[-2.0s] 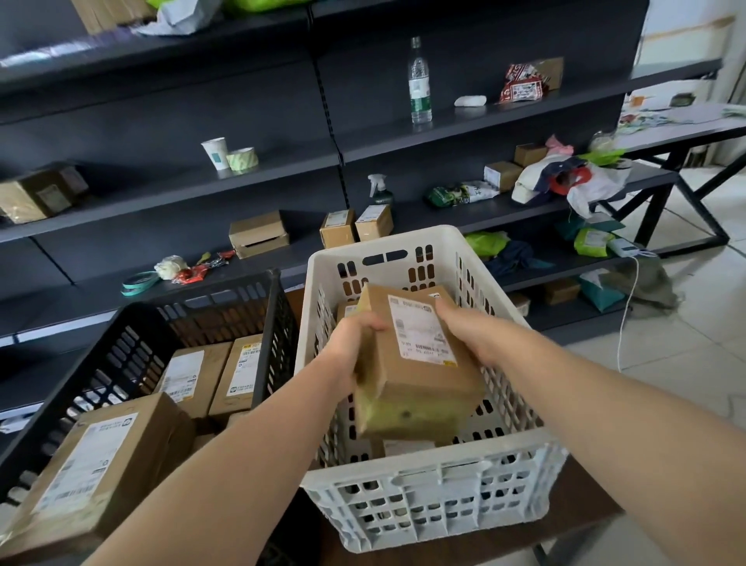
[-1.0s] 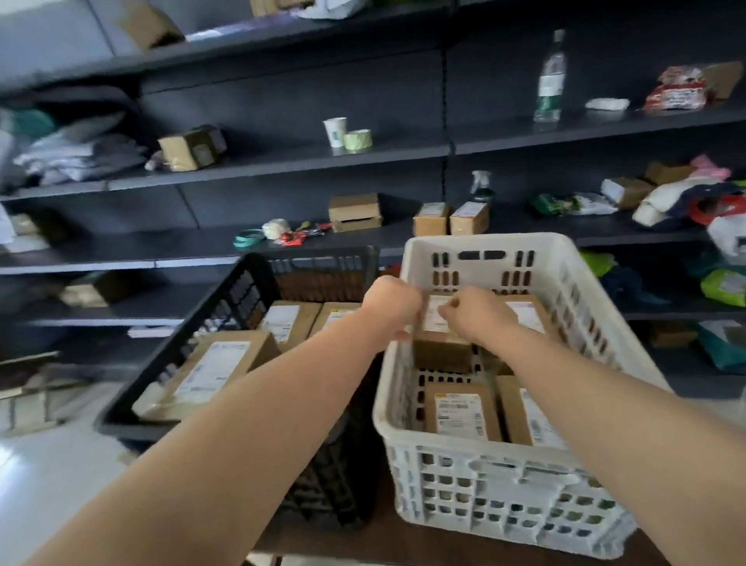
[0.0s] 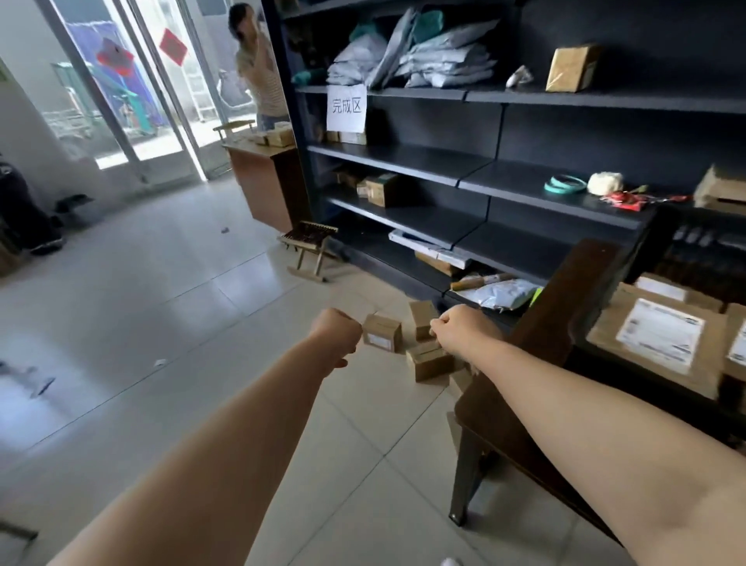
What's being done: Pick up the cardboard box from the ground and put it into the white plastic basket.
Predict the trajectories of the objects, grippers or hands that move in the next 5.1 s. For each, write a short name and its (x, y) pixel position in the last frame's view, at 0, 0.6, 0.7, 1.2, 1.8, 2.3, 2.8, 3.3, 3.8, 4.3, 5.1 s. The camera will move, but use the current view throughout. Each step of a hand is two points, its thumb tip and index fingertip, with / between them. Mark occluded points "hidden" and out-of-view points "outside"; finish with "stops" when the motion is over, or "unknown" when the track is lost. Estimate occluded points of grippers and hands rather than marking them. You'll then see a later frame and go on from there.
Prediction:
labelled cardboard box with a hole: (382, 333) (382, 333) (382, 333) (382, 333) (382, 333) (382, 333) (382, 333) (386, 335) (385, 332) (404, 351) (393, 310)
taped cardboard box with white label: (429, 361) (429, 361) (429, 361) (429, 361) (429, 361) (429, 361) (429, 361) (426, 355) (408, 349) (411, 326) (415, 286)
left hand: (349, 332)/(357, 334) (345, 276)/(349, 281) (341, 273)/(344, 277) (341, 245)/(343, 249) (376, 256)/(378, 255) (378, 292)/(382, 292) (380, 329)/(392, 317) (390, 327)/(390, 320) (384, 312)/(387, 321) (397, 324)/(406, 333) (395, 288)/(398, 292)
right hand: (434, 318)/(434, 331) (393, 285)/(395, 296) (394, 284)/(395, 292) (388, 263)/(391, 270) (415, 277)/(422, 284) (410, 313)/(408, 318) (415, 344)/(435, 356) (412, 353)/(437, 368) (400, 353)/(410, 356) (424, 347)/(412, 350) (411, 304)/(404, 303)

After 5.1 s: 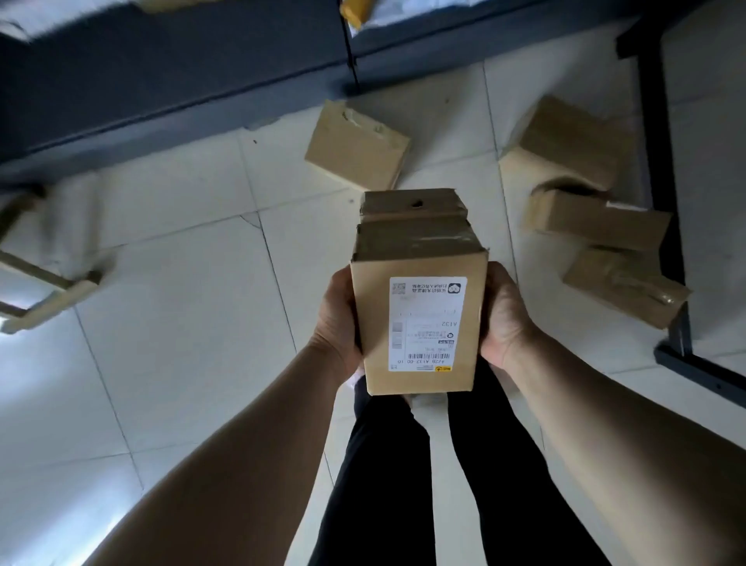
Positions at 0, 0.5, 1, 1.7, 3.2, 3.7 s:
labelled cardboard box with a hole: (418, 309) (423, 212) hidden hidden hidden hidden
taped cardboard box with white label: (411, 204) (438, 241) hidden hidden hidden hidden
left hand: (365, 271)/(398, 278) (120, 2)/(335, 166) unknown
right hand: (466, 269)/(440, 281) (633, 89)/(600, 173) unknown

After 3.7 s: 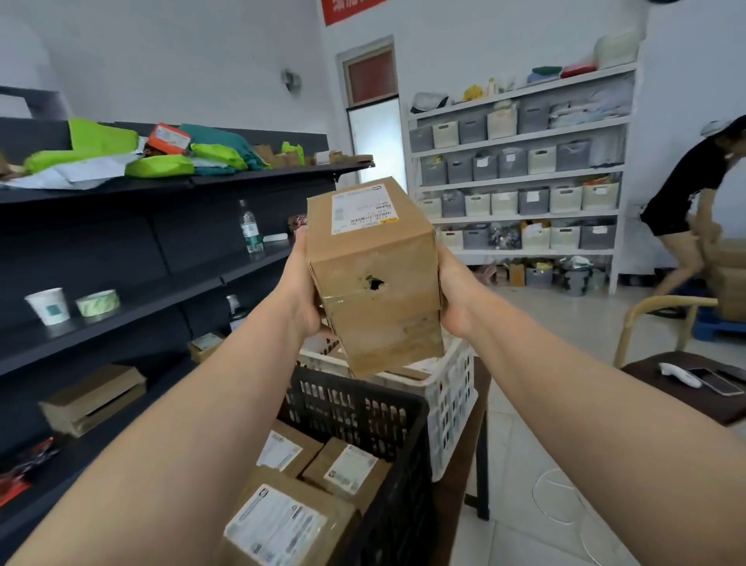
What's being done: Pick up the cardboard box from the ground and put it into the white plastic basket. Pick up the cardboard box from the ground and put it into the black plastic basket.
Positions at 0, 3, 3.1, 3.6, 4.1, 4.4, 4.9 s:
left hand: (303, 220)/(354, 253) outside unknown
right hand: (420, 226)/(391, 255) outside outside outside unknown

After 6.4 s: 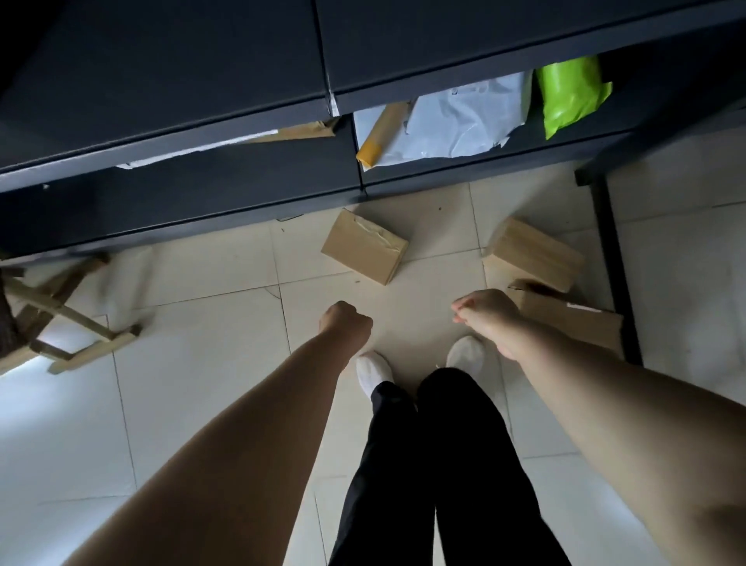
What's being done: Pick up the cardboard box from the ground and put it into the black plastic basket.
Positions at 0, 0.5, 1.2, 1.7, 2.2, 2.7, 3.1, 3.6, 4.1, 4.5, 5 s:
cardboard box with crinkled tape: (365, 246) (365, 246) (360, 274) (386, 291) (376, 295) (391, 290) (394, 274) stops
labelled cardboard box with pen marks: (534, 254) (534, 254) (534, 254) (534, 254) (534, 254) (534, 254) (534, 254) (531, 257) (498, 282) (491, 265) (470, 270)
left hand: (358, 329)/(355, 335) (364, 277)/(350, 269) (380, 273)/(341, 274) (366, 297)/(374, 287) (350, 275)/(368, 288) (375, 273)/(381, 285) (448, 267)/(445, 236) (495, 274)/(506, 227) (474, 288)/(479, 288) (460, 260)/(467, 258) (435, 252)/(441, 263)
right hand: (460, 315)/(454, 316) (411, 261)/(411, 262) (398, 293)/(398, 290) (401, 286)/(411, 286) (404, 294)/(396, 293) (424, 296)/(409, 291) (500, 281)/(497, 265) (541, 287)/(554, 271) (487, 265)/(523, 291) (501, 265)/(502, 263) (514, 261)/(496, 270)

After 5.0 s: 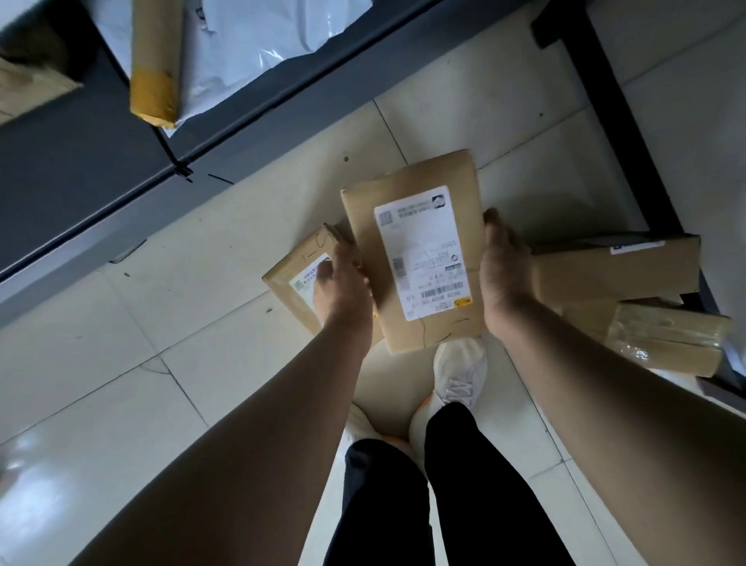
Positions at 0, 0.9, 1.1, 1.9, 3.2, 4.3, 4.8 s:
labelled cardboard box with pen marks: (417, 251) (334, 313) (324, 320) (269, 208) hidden hidden hidden
left hand: (345, 244)/(364, 257) (242, 326)/(277, 325) (169, 345)/(219, 348) unknown
right hand: (488, 212)/(461, 240) (360, 273)/(321, 316) (342, 282)/(286, 350) unknown

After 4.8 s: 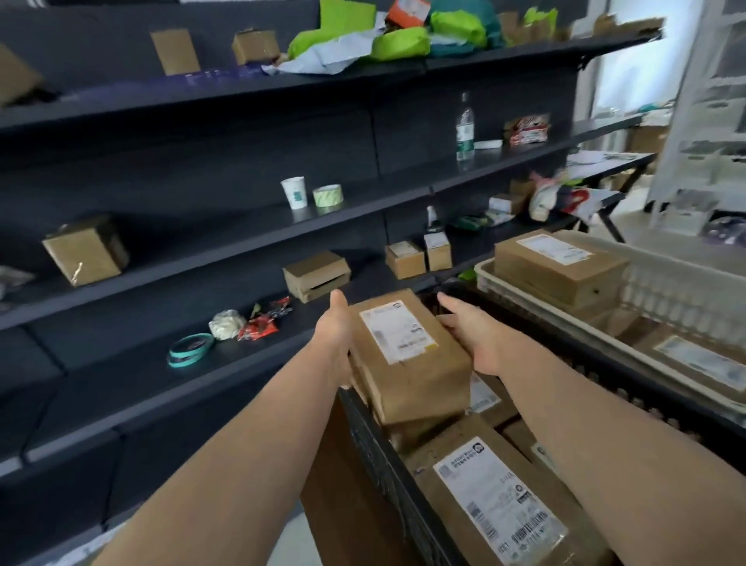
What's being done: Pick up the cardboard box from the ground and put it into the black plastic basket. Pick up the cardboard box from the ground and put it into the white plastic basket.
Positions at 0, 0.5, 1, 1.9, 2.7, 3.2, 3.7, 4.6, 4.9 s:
labelled cardboard box with pen marks: (406, 356) (400, 355) (424, 324) (424, 324) hidden hidden hidden hidden hidden
left hand: (342, 294)/(358, 328) (353, 328)/(368, 327) (207, 416)/(202, 426) outside outside outside outside outside outside
right hand: (433, 291)/(418, 325) (411, 280)/(408, 280) (275, 366)/(258, 361) outside outside outside outside outside outside

